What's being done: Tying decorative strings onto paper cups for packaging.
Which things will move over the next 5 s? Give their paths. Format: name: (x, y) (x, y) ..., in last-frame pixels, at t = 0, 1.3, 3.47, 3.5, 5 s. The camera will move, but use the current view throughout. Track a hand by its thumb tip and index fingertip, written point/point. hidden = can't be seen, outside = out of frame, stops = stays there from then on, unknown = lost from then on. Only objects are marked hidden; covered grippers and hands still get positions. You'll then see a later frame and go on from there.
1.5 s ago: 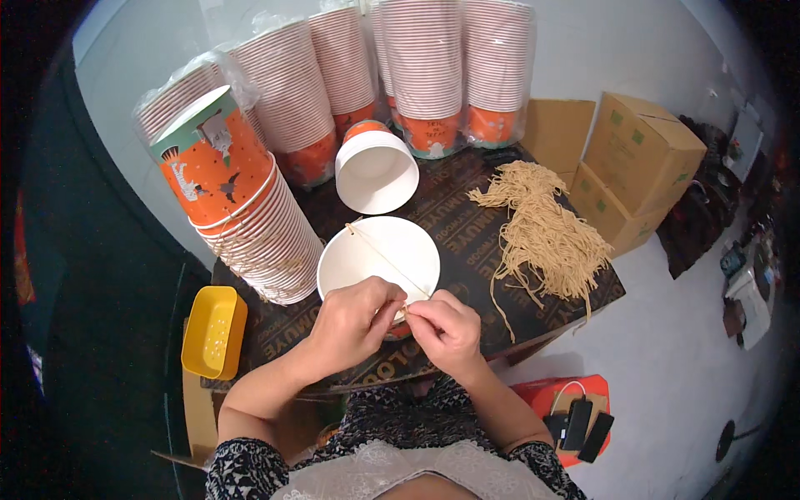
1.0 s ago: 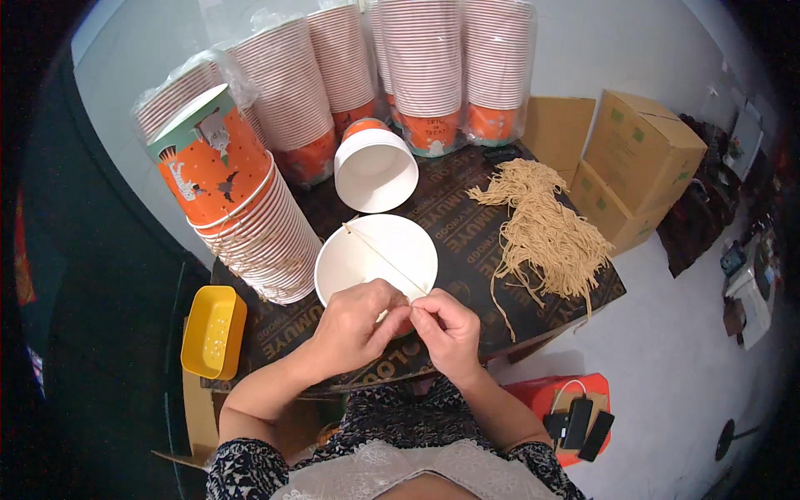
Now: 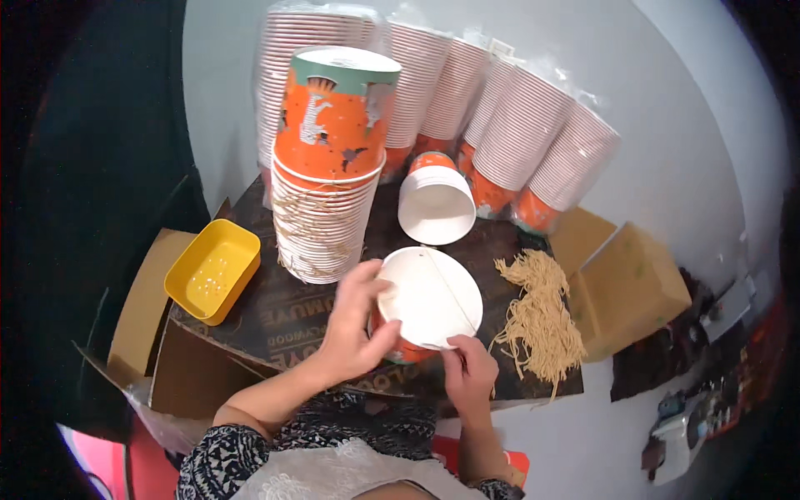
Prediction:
orange Halloween paper cup: (426, 304) (266, 33) (340, 118) stops
orange Halloween paper cup: (438, 211) (438, 211) (442, 281) (441, 288) (409, 312)
left hand: (396, 326)/(387, 293) outside (405, 252)/(421, 223) (404, 261)/(420, 231) (414, 345)/(420, 335)
right hand: (444, 350)/(451, 340) (437, 363)/(429, 356) (445, 372)/(435, 364) (447, 368)/(437, 360) (421, 357)/(425, 334)

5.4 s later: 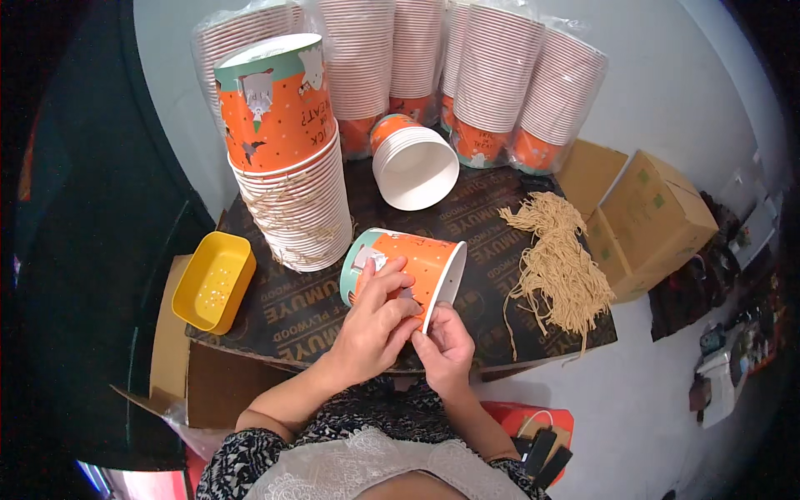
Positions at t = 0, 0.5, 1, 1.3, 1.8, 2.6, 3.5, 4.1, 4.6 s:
orange Halloween paper cup: (405, 276) (414, 275) (428, 269) (401, 267) (393, 262) stops
tan twine string: hidden hidden hidden hidden hidden (507, 305) (487, 323) (479, 332) (470, 325)
left hand: (415, 323)/(413, 311) (413, 323)/(413, 315) (237, 271)/(236, 262) (190, 276)/(190, 271) (215, 255)/(209, 232) (287, 293)/(289, 275) (390, 345)/(393, 324) (396, 335)/(391, 336) (407, 351)/(411, 334)
right hand: (412, 332)/(416, 317) (411, 336)/(416, 323) (427, 323)/(425, 315) (423, 329)/(420, 308) (544, 330)/(547, 325) (507, 327)/(509, 328) (430, 334)/(433, 320) (412, 345)/(411, 345) (422, 329)/(412, 310)

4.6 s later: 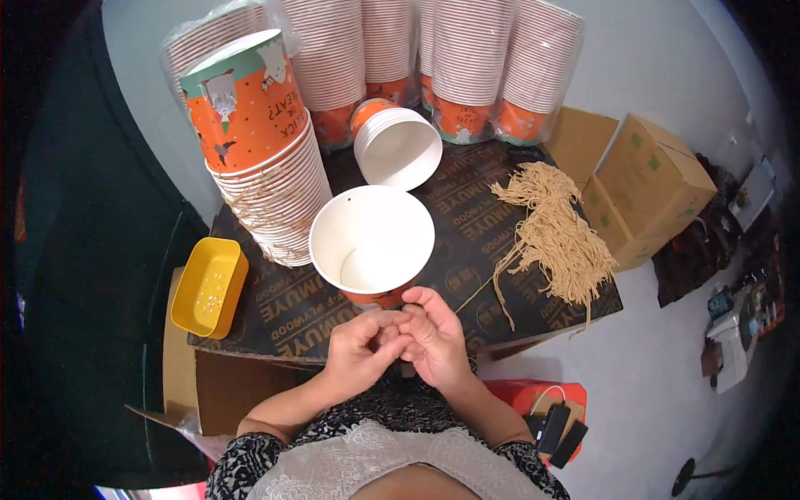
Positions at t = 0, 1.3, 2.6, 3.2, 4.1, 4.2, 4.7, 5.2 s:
tan twine string: (465, 304) (469, 302) (472, 297) (472, 297) (477, 294) (480, 292) (435, 263) (431, 248)
left hand: (403, 337)/(404, 319) (351, 312)/(348, 320) (387, 278)/(397, 269) (385, 277)/(395, 271) (405, 276)/(391, 282) (410, 268)/(398, 278) (421, 258)/(414, 262) (421, 260)/(414, 257)
right hand: (415, 312)/(404, 293) (407, 304)/(415, 316) (402, 291)/(407, 297) (398, 293)/(406, 294) (411, 276)/(412, 283) (413, 270)/(414, 278) (439, 267)/(437, 275) (441, 248)/(436, 248)

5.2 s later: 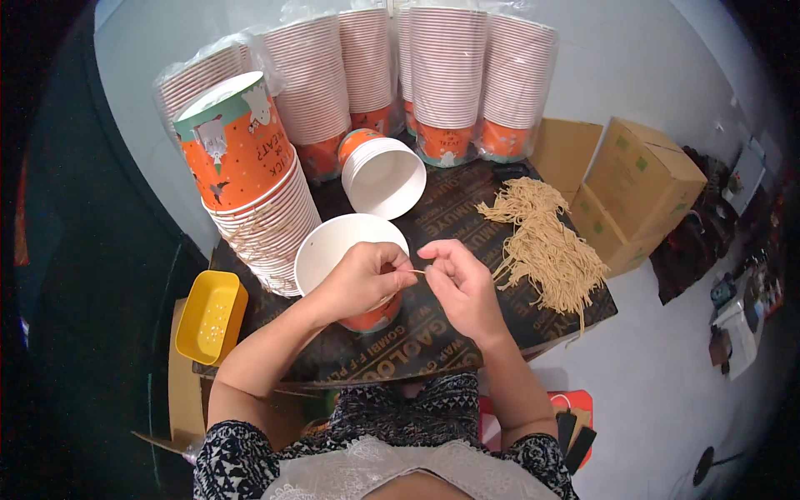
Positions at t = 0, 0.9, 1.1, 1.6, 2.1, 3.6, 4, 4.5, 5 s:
tan twine string: (419, 271) (417, 264) (418, 267) (415, 278) (408, 280) (416, 289) (408, 293) stops
left hand: (410, 283)/(404, 281) (409, 277)/(408, 275) (410, 279)/(409, 277) (406, 287)/(402, 282) (402, 288)/(402, 279) (395, 279)/(390, 278) (386, 282)/(384, 278) (392, 305)/(389, 298) (400, 292)/(397, 287)
right hand: (428, 271)/(423, 271) (416, 279)/(421, 275) (416, 279)/(420, 275) (409, 294)/(415, 290) (416, 285)/(415, 276) (415, 302)/(417, 297) (418, 297)/(419, 294) (408, 290)/(411, 290) (405, 297)/(408, 292)

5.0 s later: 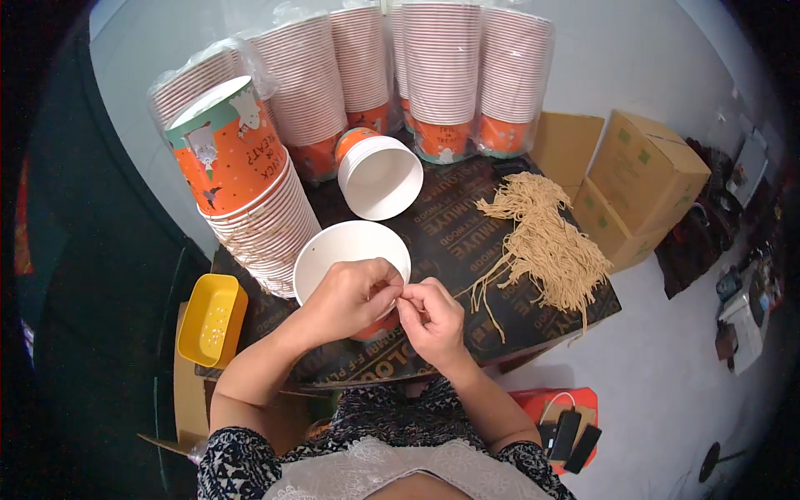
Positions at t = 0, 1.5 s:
tan twine string: (400, 297) (413, 311)
left hand: (396, 293)/(392, 288) (373, 304)/(372, 304)
right hand: (401, 298)/(404, 293) (425, 312)/(427, 307)

